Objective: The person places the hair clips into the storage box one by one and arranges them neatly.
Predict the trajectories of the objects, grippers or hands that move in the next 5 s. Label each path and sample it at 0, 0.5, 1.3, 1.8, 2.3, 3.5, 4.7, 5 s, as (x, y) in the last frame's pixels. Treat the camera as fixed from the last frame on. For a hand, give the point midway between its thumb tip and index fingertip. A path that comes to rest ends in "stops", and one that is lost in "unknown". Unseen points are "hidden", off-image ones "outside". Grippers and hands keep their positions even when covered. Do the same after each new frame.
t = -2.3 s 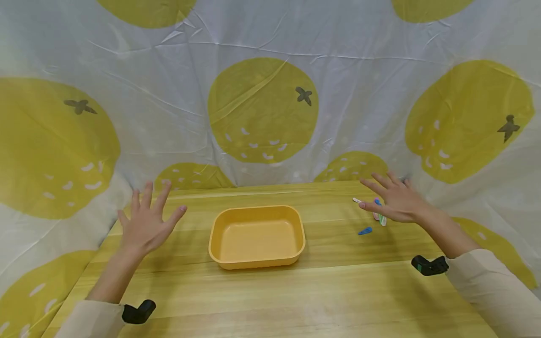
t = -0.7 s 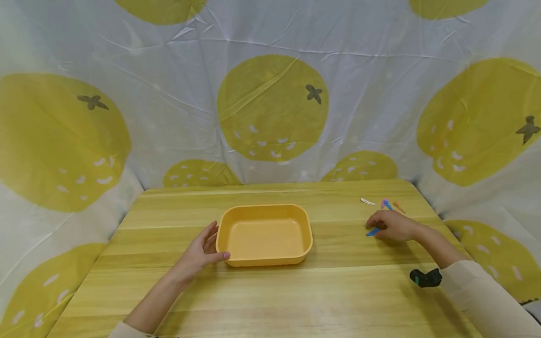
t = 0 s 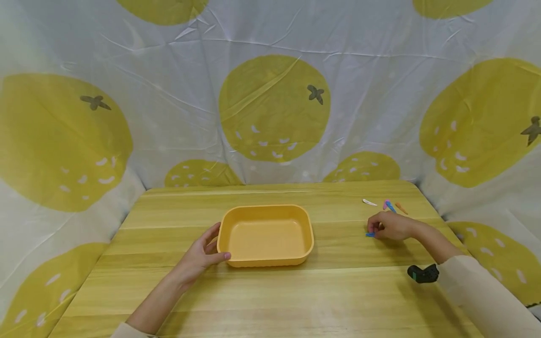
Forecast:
blue snap hair clip: (371, 235) (370, 225) (345, 207) (325, 205) (304, 204) (258, 213) (240, 239) (238, 240)
right hand: (368, 237) (367, 227) (340, 208) (318, 206) (298, 205) (252, 213) (233, 236) (231, 236)

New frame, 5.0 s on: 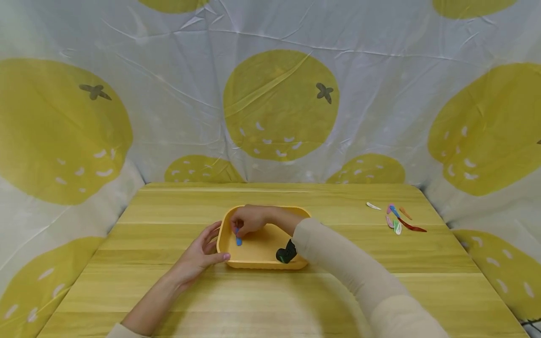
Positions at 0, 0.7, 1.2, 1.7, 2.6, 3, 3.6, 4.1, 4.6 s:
right hand: (231, 236) (229, 234) (233, 230) (252, 213) (303, 195) (320, 194) (342, 194) (359, 194) (368, 203)

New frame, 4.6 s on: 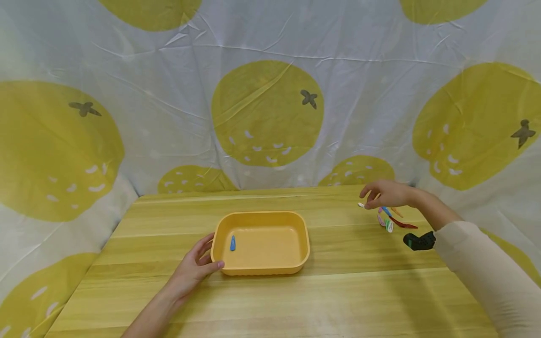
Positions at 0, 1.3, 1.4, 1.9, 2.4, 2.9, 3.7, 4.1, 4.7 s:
white snap hair clip: (390, 226) (387, 226) (388, 227) (385, 226) (384, 224) (385, 216) (375, 212) (365, 210) (346, 208)
right hand: (357, 204) (381, 227) (382, 228) (382, 228) (384, 226) (382, 219) (367, 211) (358, 209) (340, 207)

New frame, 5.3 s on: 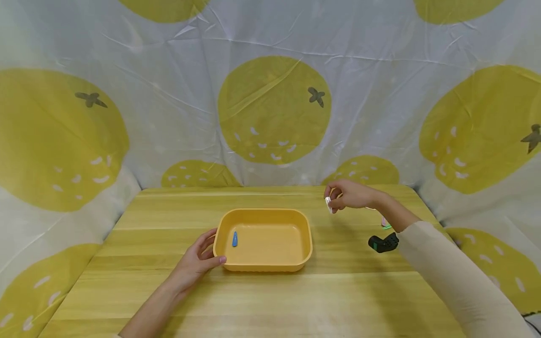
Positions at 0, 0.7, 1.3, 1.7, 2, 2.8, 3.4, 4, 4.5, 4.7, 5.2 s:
white snap hair clip: (329, 204) (305, 202) (284, 204) (273, 208) (265, 212) (242, 230) (241, 236) stops
right hand: (322, 202) (298, 202) (278, 204) (267, 209) (258, 212) (236, 230) (234, 237) (238, 239) stops

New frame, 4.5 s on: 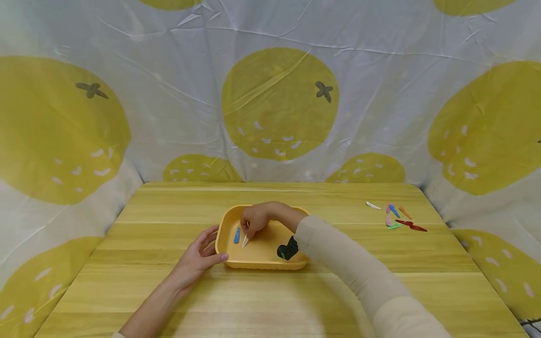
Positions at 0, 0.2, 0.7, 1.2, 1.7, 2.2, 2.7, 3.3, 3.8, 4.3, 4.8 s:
right hand: (243, 238) (242, 238) (241, 236) (243, 235) (242, 234) (236, 236) (238, 237) (243, 237) (244, 233) (253, 221) (268, 209)

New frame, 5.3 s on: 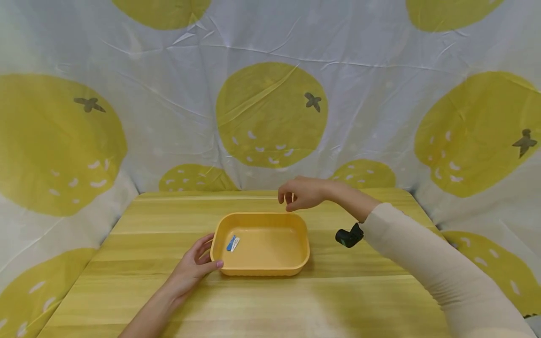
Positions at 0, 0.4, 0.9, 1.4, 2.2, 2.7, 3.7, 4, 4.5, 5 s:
green snap hair clip: (385, 230) (385, 230) (385, 230) (385, 230) (385, 230) (384, 230) (383, 231) (382, 225) (380, 220) (371, 215)
right hand: (278, 208) (293, 204) (316, 201) (343, 201) (370, 214) (378, 226) (381, 234) (380, 229) (373, 222) (365, 215)

